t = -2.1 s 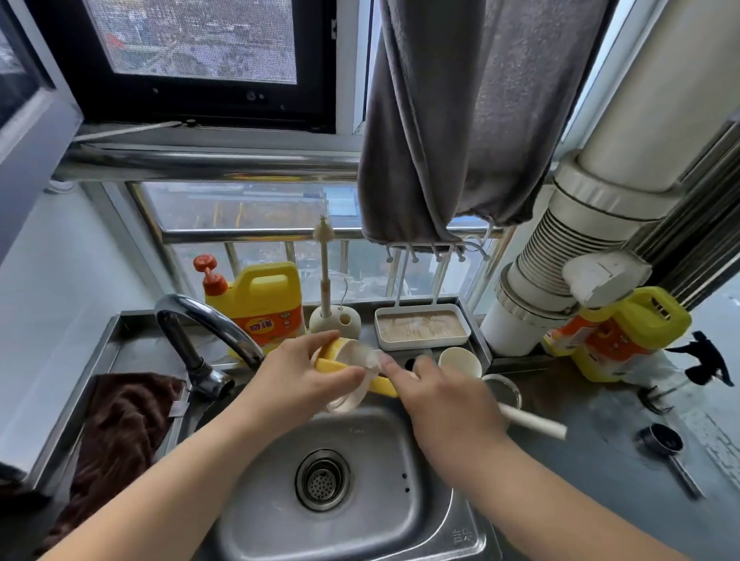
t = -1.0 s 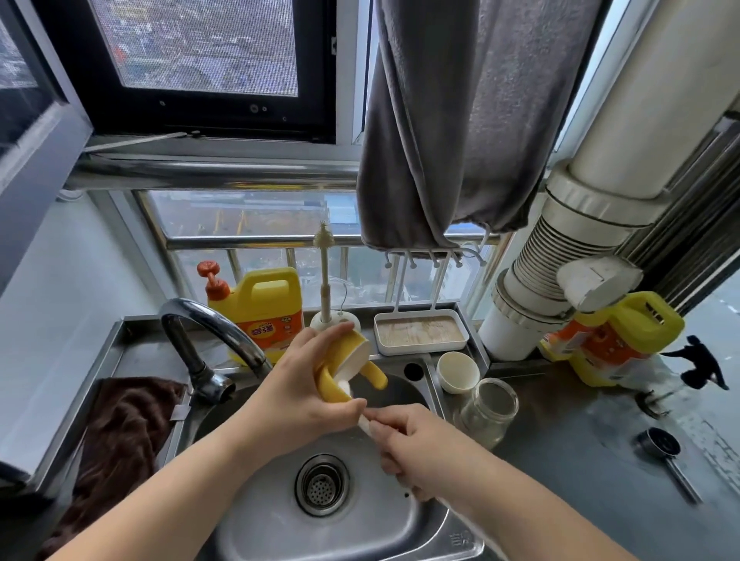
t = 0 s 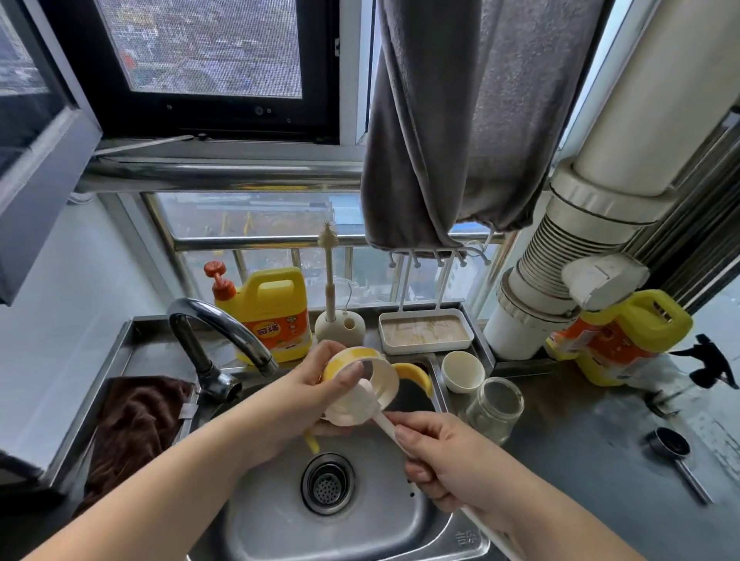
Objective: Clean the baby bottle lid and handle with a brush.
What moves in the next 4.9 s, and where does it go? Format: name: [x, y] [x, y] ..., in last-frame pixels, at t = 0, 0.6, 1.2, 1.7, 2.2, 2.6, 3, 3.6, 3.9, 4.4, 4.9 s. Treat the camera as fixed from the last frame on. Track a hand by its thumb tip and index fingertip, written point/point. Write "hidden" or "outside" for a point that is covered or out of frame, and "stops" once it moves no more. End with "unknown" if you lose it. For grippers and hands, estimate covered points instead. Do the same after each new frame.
yellow and white bottle collar with handles: [361, 378] [371, 350] [366, 351] [363, 353] [370, 337] [364, 346] [365, 340] [368, 356] [374, 367] [377, 354] [370, 361]
white long-handled bottle brush: [386, 423] [392, 435] [400, 373] [397, 384] [385, 403] [403, 366] [389, 399] [391, 401] [395, 401] [393, 403] [413, 377]
left hand: [374, 378]/[368, 359] [387, 357]/[380, 348] [379, 329]/[377, 348] [378, 333]/[367, 347] [374, 334]/[372, 348] [371, 335]/[373, 347] [375, 360]/[367, 345] [390, 370]/[373, 331] [401, 347]/[375, 358] [389, 342]/[379, 359] [381, 337]/[373, 366]
right hand: [390, 422]/[368, 412] [399, 434]/[373, 412] [435, 440]/[400, 360] [411, 396]/[386, 357] [388, 403]/[367, 382] [430, 389]/[394, 343] [392, 402]/[371, 391] [397, 405]/[379, 390] [401, 403]/[384, 399] [403, 407]/[381, 392] [451, 444]/[420, 383]

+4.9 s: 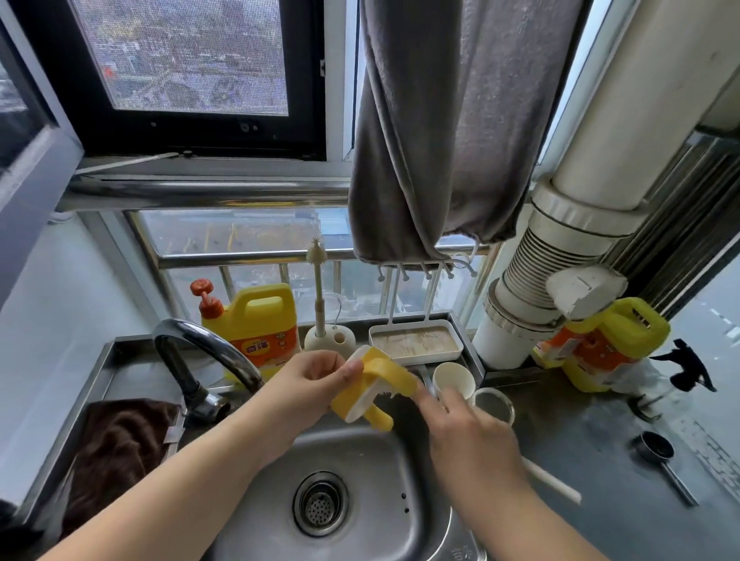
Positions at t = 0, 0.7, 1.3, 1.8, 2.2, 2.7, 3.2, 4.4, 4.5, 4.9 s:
yellow and white bottle collar with handles: [363, 379] [365, 371] [363, 373] [365, 376] [367, 394] [384, 400] [418, 414] [536, 474] [538, 472] [526, 473]
white long-handled bottle brush: [405, 392] [403, 383] [402, 382] [399, 437] [398, 440] [404, 430] [448, 414] [624, 532] [619, 530] [607, 527]
left hand: [374, 355]/[366, 384] [368, 346]/[369, 370] [362, 346]/[363, 368] [373, 380]/[366, 378] [362, 409]/[365, 386] [418, 415]/[401, 391] [441, 446]/[435, 384] [502, 495]/[545, 457] [493, 493]/[548, 459] [471, 505]/[513, 464]
right hand: [445, 459]/[412, 398] [430, 438]/[406, 380] [445, 447]/[414, 383] [396, 426]/[373, 428] [395, 441]/[373, 446] [407, 437]/[380, 419] [499, 473]/[457, 418] [638, 544]/[618, 527] [631, 543]/[612, 524] [617, 540]/[596, 528]

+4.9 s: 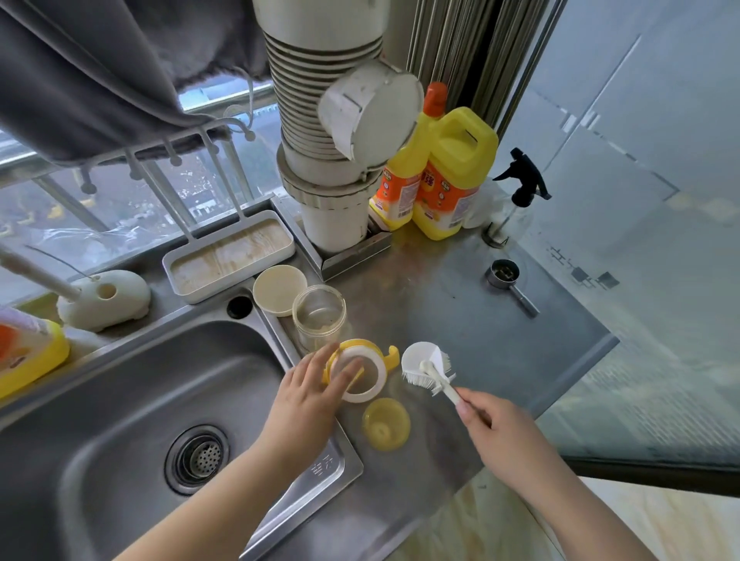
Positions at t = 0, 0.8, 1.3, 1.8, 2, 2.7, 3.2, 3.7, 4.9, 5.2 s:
white long-handled bottle brush: [447, 389] [447, 415] [435, 423] [221, 453] [70, 485] outside outside outside outside outside
translucent straw with yellow tip: [351, 378] [346, 386] [327, 402] [204, 412] [94, 419] outside outside outside outside outside
left hand: [324, 415]/[354, 360] [343, 454]/[346, 440] [313, 408]/[313, 421] [191, 446]/[207, 456] [89, 474]/[100, 460] outside outside outside outside outside
right hand: [456, 399]/[439, 392] [455, 433]/[433, 422] [444, 437]/[424, 430] [247, 450]/[186, 444] [118, 472]/[17, 456] [33, 462]/outside [35, 450]/outside [19, 456]/outside [56, 485]/outside [26, 521]/outside

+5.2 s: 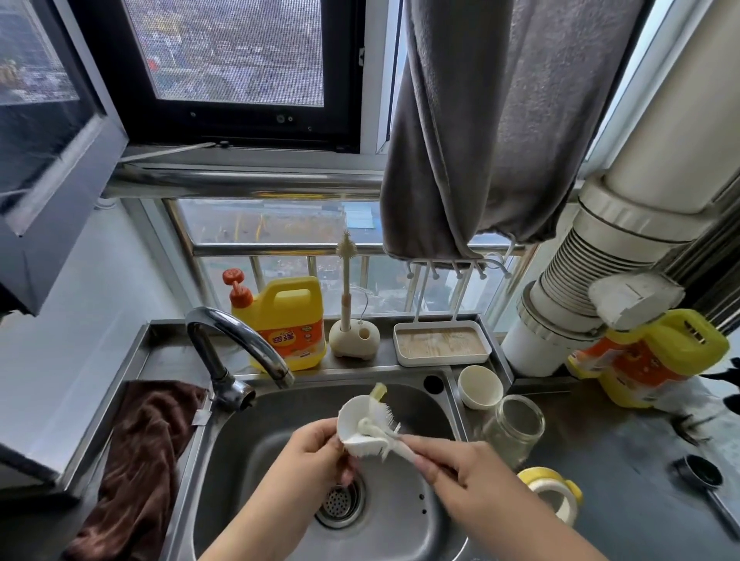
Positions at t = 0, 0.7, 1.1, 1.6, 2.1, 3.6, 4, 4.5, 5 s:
white long-handled bottle brush: [395, 444] [404, 414] [397, 423] [406, 424] [447, 402] [408, 373] [398, 383] [403, 384] [439, 398]
translucent straw with yellow tip: [368, 407] [354, 409] [372, 389] [369, 384] [350, 435] [355, 378] [339, 380] [353, 388] [373, 389]
left hand: [347, 434]/[372, 443] [351, 417]/[372, 415] [346, 413]/[361, 424] [351, 411]/[370, 435] [357, 414]/[353, 425] [343, 391]/[360, 377] [340, 386]/[354, 375] [344, 390]/[366, 399] [373, 402]/[390, 401]
right hand: [408, 456]/[383, 437] [415, 426]/[396, 410] [411, 435]/[388, 416] [418, 439]/[394, 420] [453, 421]/[442, 409] [417, 385]/[394, 376] [411, 389]/[389, 383] [416, 390]/[396, 390] [450, 410]/[430, 401]

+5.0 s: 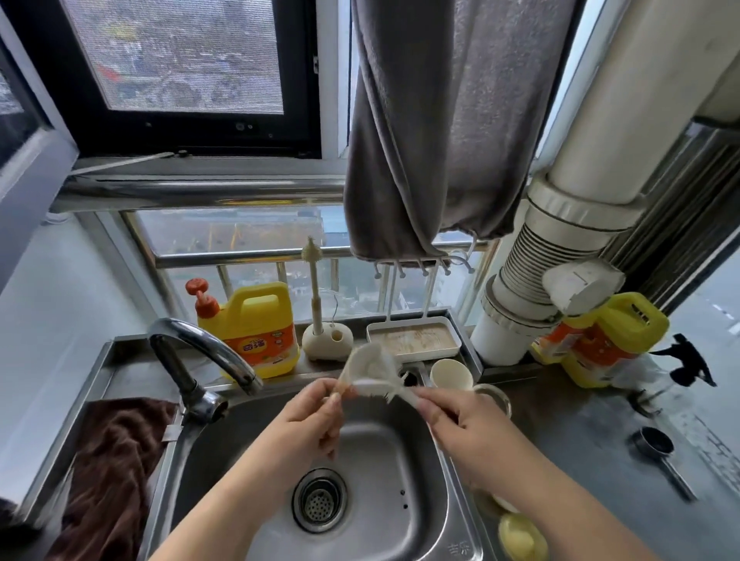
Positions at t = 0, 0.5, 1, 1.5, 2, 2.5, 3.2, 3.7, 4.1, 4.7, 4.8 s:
white long-handled bottle brush: [401, 391] [527, 472] [605, 543] [595, 526] outside [568, 454] [404, 352] [399, 353] [422, 333] [428, 339] [400, 370]
translucent straw with yellow tip: [341, 387] [430, 448] [471, 458] [461, 447] stops
translucent yellow bottle nipple top: [523, 538] [523, 538] [523, 538] [523, 538] [524, 544] [536, 454] [358, 354] [340, 347] [348, 330] [352, 324] [350, 319]
left hand: [340, 400]/[357, 398] [409, 462]/[418, 470] [461, 453]/[465, 451] [477, 512]/[488, 504] [512, 534]/[520, 531] [537, 468]/[542, 463] [354, 350]/[359, 336] [346, 343]/[354, 330] [353, 330]/[359, 323] [333, 310]/[355, 305] [330, 307]/[348, 306]
right hand: [413, 401]/[392, 394] [534, 488]/[518, 482] outside [604, 548]/[590, 548] outside [544, 461]/[544, 486] [418, 365]/[408, 310] [414, 372]/[383, 333] [429, 352]/[408, 310] [436, 359]/[419, 315] [417, 387]/[391, 345]

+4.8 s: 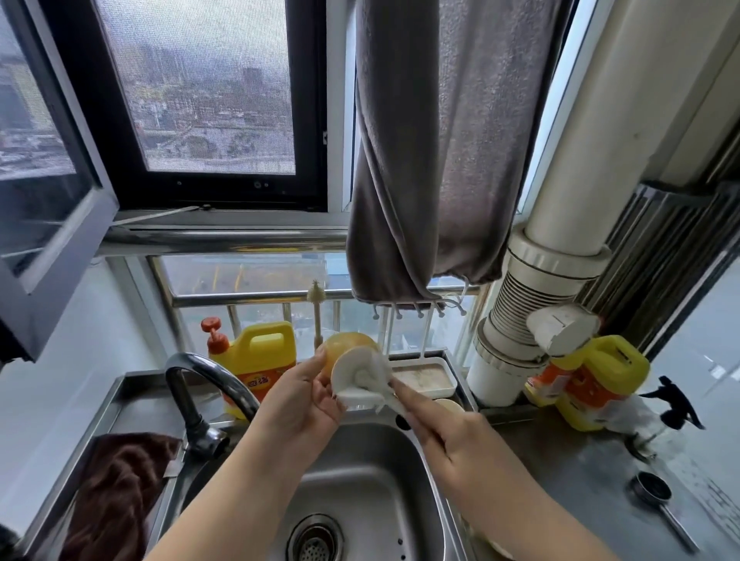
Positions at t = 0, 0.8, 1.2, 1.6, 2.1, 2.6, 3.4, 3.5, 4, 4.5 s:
white long-handled bottle brush: [390, 398] [399, 388] [397, 389] [409, 393] [402, 397] [424, 385] [397, 397] [393, 414] [399, 429] [403, 461]
translucent yellow bottle nipple top: [348, 354] [347, 345] [346, 340] [350, 360] [353, 378] [391, 395] [359, 401] [353, 393] [358, 405] [388, 411]
left hand: [331, 343]/[347, 342] [340, 333]/[348, 337] [347, 341]/[353, 340] [349, 355]/[356, 349] [386, 394]/[380, 370] [377, 414]/[397, 405] [349, 366]/[376, 372] [349, 366]/[374, 369] [360, 381]/[376, 376] [382, 400]/[403, 399]
right hand: [406, 415]/[381, 375] [411, 412]/[394, 363] [402, 421]/[393, 365] [416, 413]/[400, 381] [414, 415]/[391, 380] [395, 394]/[400, 409] [404, 411]/[390, 371] [402, 426]/[383, 383] [411, 431]/[389, 392] [404, 462]/[384, 448]

